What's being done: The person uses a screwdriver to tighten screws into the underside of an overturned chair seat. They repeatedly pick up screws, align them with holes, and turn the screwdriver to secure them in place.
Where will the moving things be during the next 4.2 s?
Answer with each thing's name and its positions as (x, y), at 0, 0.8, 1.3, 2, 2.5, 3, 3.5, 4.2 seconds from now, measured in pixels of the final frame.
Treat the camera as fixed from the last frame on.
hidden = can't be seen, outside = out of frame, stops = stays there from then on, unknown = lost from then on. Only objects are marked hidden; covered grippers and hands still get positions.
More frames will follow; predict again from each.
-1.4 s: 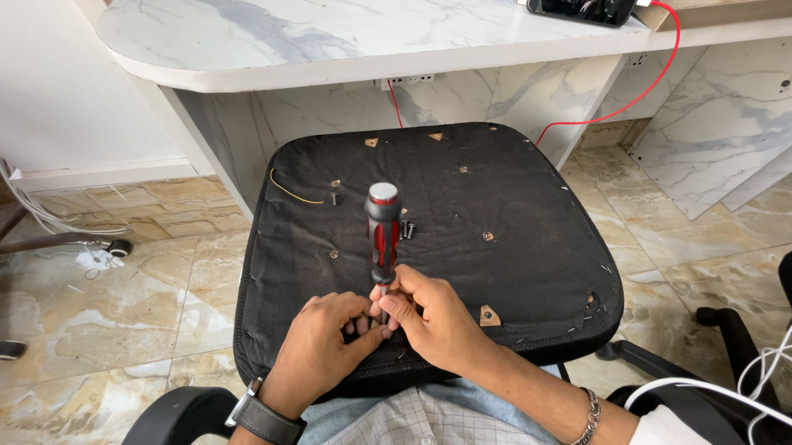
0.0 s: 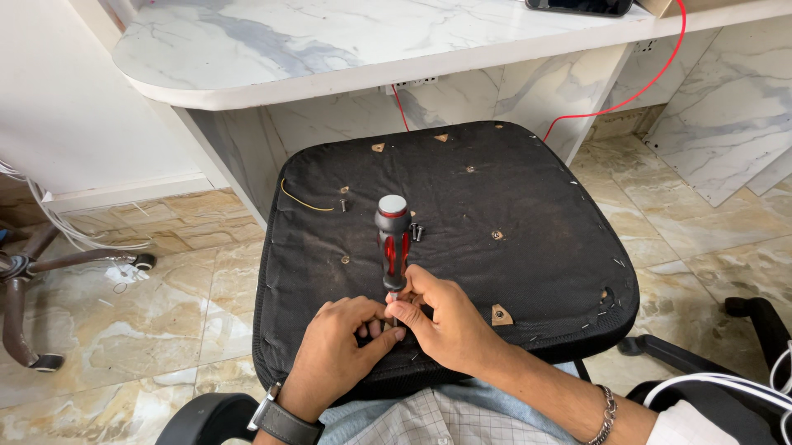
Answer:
red and black screwdriver: (394, 251) (397, 242) (403, 242) (390, 244) (401, 251) (410, 250) (412, 254) (405, 251)

